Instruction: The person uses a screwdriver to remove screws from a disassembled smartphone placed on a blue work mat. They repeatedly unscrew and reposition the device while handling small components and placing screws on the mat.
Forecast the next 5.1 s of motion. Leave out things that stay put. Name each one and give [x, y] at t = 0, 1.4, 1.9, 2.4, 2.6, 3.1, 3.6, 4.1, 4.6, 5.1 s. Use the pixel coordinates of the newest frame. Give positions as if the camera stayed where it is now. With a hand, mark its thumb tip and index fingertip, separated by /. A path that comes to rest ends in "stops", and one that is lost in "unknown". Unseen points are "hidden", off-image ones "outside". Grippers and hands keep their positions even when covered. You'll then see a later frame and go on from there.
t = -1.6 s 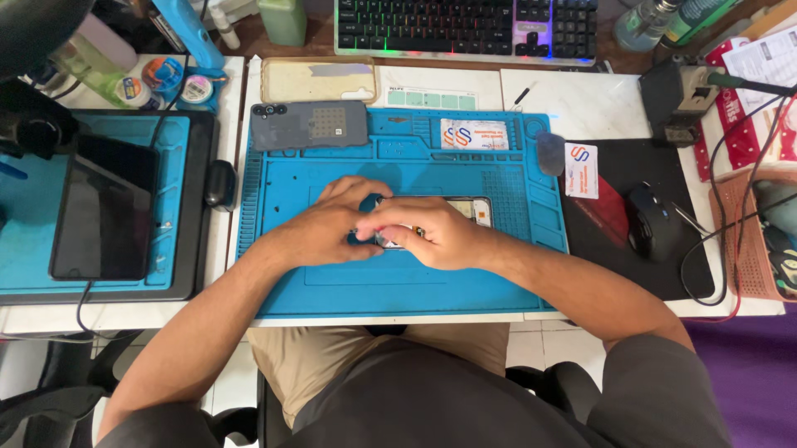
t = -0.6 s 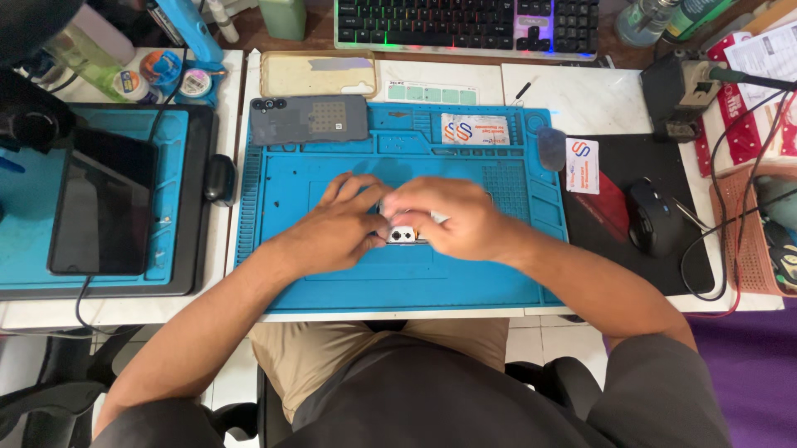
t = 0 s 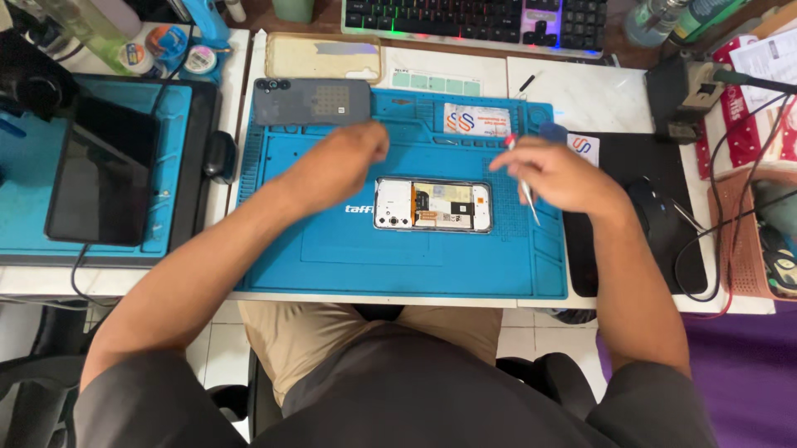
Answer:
red-capped precision screwdriver: [523, 180] [478, 143] [466, 156] [471, 154] [466, 156] [471, 154] [468, 156] [459, 156] stops
opened smartphone with exposed internals: [432, 205] [398, 203] stops
left hand: [360, 158]/[380, 150] [391, 240]/[421, 168] [392, 242]/[422, 171] stops
right hand: [505, 171]/[492, 161] [469, 152]/[492, 99] [445, 167]/[463, 129] [458, 161]/[472, 127] [462, 168]/[466, 133] [456, 160]/[471, 127] [457, 156]/[467, 129] [457, 158]/[455, 128] [465, 159]/[463, 129] [458, 166]/[457, 137]

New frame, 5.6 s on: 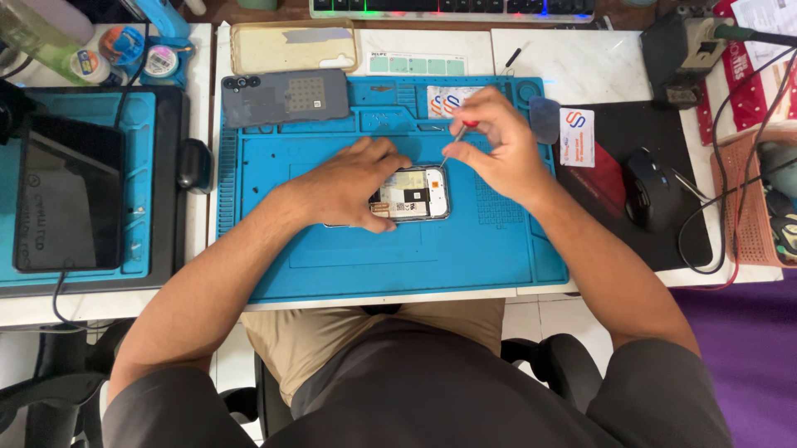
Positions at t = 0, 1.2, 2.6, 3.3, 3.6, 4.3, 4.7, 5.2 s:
red-capped precision screwdriver: [457, 139] [454, 140] [474, 124] [456, 134] [450, 139] [454, 138] [455, 137] [449, 140]
left hand: [386, 234]/[408, 164] [386, 234]/[408, 164] [432, 174]/[430, 171] [364, 107]/[362, 94] [373, 112]/[375, 95] [472, 292]/[525, 271] [457, 444]/[501, 419] [396, 159]/[401, 139]
right hand: [449, 142]/[455, 118] [453, 151]/[452, 117] [472, 123]/[484, 84] [453, 133]/[460, 94] [445, 140]/[449, 106] [442, 149]/[452, 114] [444, 148]/[456, 114] [436, 149]/[445, 113]

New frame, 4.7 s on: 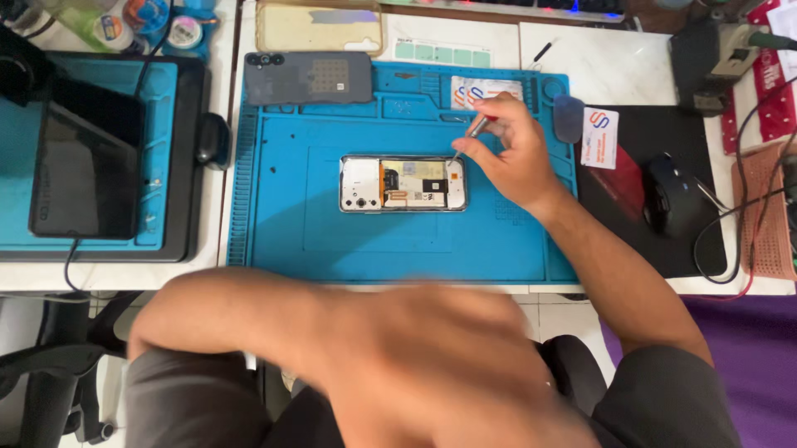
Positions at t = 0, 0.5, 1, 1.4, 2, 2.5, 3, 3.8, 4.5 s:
left hand: [470, 434]/[516, 412] [411, 149]/[418, 129] [407, 159]/[416, 156] [405, 158]/[415, 155] [407, 161]/[415, 157] [407, 159]/[413, 157] [410, 160]/[415, 157] [444, 169]/[439, 163] [395, 104]/[396, 88]
right hand: [461, 141]/[476, 107] [453, 141]/[466, 106] [457, 146]/[469, 118] [462, 148]/[472, 119] [459, 145]/[463, 117] [474, 143]/[468, 112] [471, 144]/[473, 119] [477, 132]/[489, 92] [469, 142]/[472, 102]

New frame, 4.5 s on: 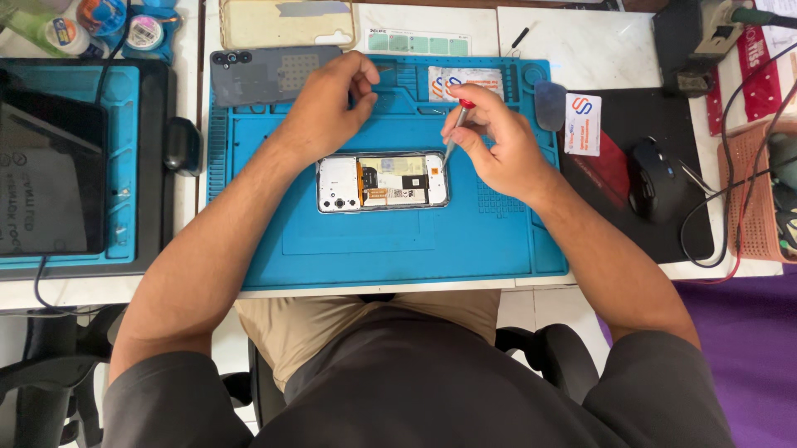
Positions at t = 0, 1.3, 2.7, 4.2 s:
red-capped precision screwdriver: [457, 127] [451, 146] [462, 135] [459, 145]
left hand: [376, 97]/[375, 80] [370, 89]/[384, 81] [463, 169]/[446, 146] [427, 182]/[437, 162]
right hand: [452, 133]/[453, 92] [450, 148]/[443, 127] [449, 143]/[457, 118] [459, 151]/[457, 128]

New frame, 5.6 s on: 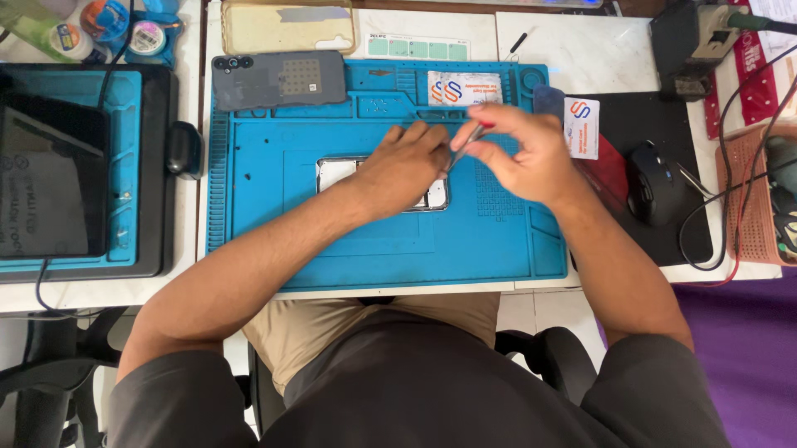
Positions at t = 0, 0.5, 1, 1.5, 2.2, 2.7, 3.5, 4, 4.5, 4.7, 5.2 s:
red-capped precision screwdriver: [464, 146] [490, 108] [467, 124] [453, 137] [443, 147] [439, 155] [444, 153] [440, 153] [442, 151] [443, 155] [448, 152]
left hand: [437, 178]/[436, 170] [392, 98]/[396, 87] [362, 89]/[388, 69] [392, 132]/[410, 123] [398, 134]/[412, 125] [399, 138]/[412, 130] [413, 160]/[423, 154] [410, 160]/[422, 153] [414, 167]/[428, 158] [416, 173]/[431, 164] [417, 185]/[428, 178]
right hand: [467, 147]/[468, 110] [488, 114]/[499, 61] [466, 126]/[476, 79] [447, 142]/[450, 97] [433, 156]/[438, 117] [437, 161]/[431, 132] [435, 163]/[439, 132] [435, 156]/[436, 132] [443, 156]/[436, 131] [442, 164]/[441, 135] [442, 156]/[443, 138]

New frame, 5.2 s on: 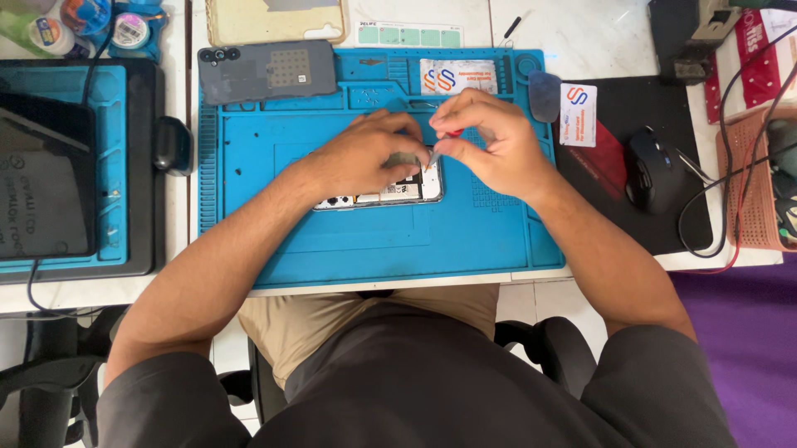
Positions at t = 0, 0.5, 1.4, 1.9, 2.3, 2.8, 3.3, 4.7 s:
red-capped precision screwdriver: [443, 142] [438, 143] [438, 140] [442, 140] [438, 140] [447, 128] [459, 117] [444, 146]
left hand: [413, 176]/[424, 170] [412, 172]/[425, 160] [413, 170]/[426, 157] [413, 171]/[426, 158] [414, 171]/[427, 159] [417, 175]/[426, 163] [410, 137]/[399, 134] [397, 136]/[409, 124]
right hand: [437, 147]/[438, 128] [444, 145]/[436, 126] [434, 156]/[432, 122] [432, 145]/[431, 119] [439, 144]/[428, 112] [441, 135]/[451, 86] [449, 123]/[463, 69] [441, 151]/[431, 133]

